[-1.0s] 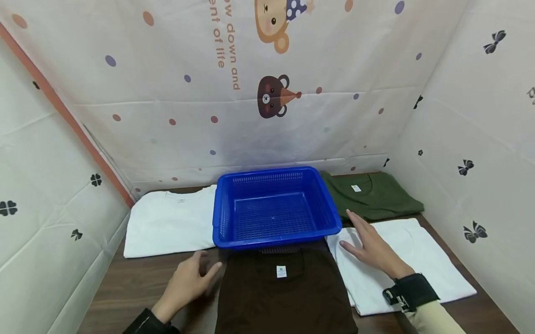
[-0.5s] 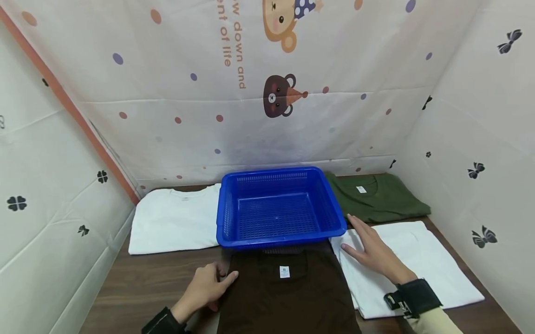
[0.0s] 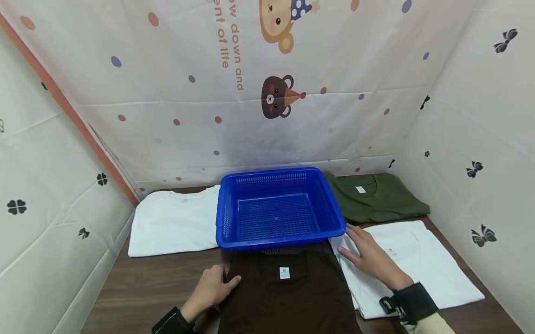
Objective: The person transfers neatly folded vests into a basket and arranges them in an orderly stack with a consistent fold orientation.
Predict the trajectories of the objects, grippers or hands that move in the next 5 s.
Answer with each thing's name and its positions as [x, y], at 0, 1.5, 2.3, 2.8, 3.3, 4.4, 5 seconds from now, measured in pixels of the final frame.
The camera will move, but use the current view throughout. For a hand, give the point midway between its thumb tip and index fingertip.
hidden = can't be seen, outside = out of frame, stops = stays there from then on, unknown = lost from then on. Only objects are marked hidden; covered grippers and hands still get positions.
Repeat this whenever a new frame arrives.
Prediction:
brown folded shirt: [287, 296] [289, 297] [285, 298] [278, 291] [275, 292] [277, 293] [274, 278]
left hand: [233, 284] [255, 289] [232, 283] [220, 276] [218, 275] [214, 279] [199, 263]
right hand: [344, 240] [318, 262] [324, 272] [324, 261] [319, 271] [328, 268] [326, 245]

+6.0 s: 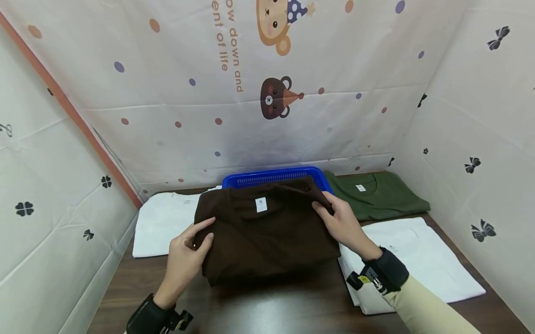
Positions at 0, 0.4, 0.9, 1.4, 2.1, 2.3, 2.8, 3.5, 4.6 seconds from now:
brown folded shirt: [267, 233] [268, 218] [273, 206] [275, 200] [275, 195] [275, 195] [277, 197] [279, 200] [279, 202]
left hand: [213, 228] [219, 214] [228, 198] [232, 192] [235, 192] [235, 192] [239, 194] [243, 196] [245, 195]
right hand: [314, 203] [313, 190] [319, 173] [318, 183] [317, 182] [316, 182] [317, 184] [317, 187] [312, 188]

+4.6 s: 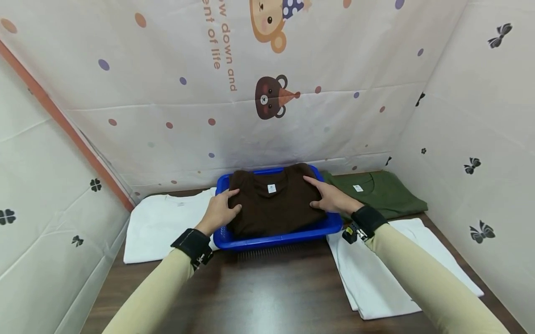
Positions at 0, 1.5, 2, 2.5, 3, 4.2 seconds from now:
white folded shirt: [416, 253] [416, 253] [416, 253] [416, 253] [416, 253] [387, 270]
left hand: [240, 198] [242, 198] [237, 187] [200, 200] [195, 224] [195, 235]
right hand: [309, 190] [307, 189] [315, 183] [355, 206] [405, 238] [408, 244]

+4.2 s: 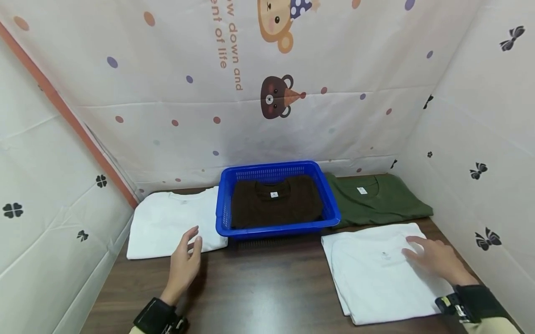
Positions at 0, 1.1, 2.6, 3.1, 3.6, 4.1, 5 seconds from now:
white folded shirt: [390, 274] [338, 279] [282, 287] [283, 288] stops
left hand: [198, 233] [221, 262] [224, 265] [230, 264] [244, 264] [259, 274] [251, 271]
right hand: [411, 248] [368, 255] [317, 262] [312, 257] [315, 260] [313, 267] [316, 262]

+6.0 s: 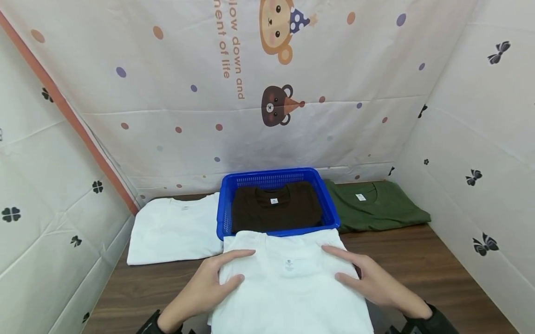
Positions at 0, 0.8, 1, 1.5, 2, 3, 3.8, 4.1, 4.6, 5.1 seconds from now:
white folded shirt: [289, 286] [282, 258] [279, 253] [278, 239] [275, 221] [272, 191] [273, 189] [274, 194] [275, 200] [275, 202]
left hand: [249, 267] [237, 250] [234, 245] [233, 233] [228, 220] [223, 193] [228, 185] [232, 190] [235, 194] [237, 197]
right hand: [331, 263] [333, 244] [330, 239] [326, 237] [324, 218] [316, 188] [313, 184] [311, 189] [308, 193] [309, 194]

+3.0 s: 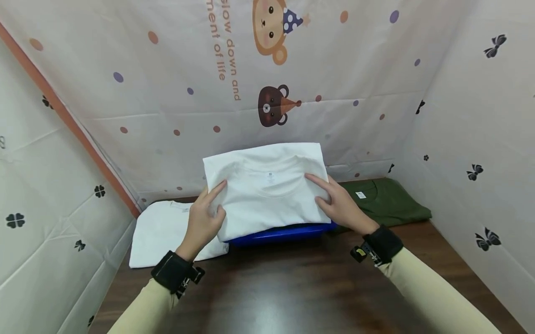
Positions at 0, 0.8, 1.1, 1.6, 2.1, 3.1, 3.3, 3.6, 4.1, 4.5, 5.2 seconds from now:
white folded shirt: [270, 191] [272, 189] [273, 194] [274, 200] [275, 202] stops
left hand: [222, 195] [227, 187] [231, 191] [234, 195] [237, 198] [240, 202] [240, 204] [241, 204] [234, 202] [215, 211] [208, 229]
right hand: [314, 187] [311, 183] [310, 188] [308, 192] [308, 193] [309, 195] [309, 194] [311, 188] [335, 185] [345, 197] [348, 205]

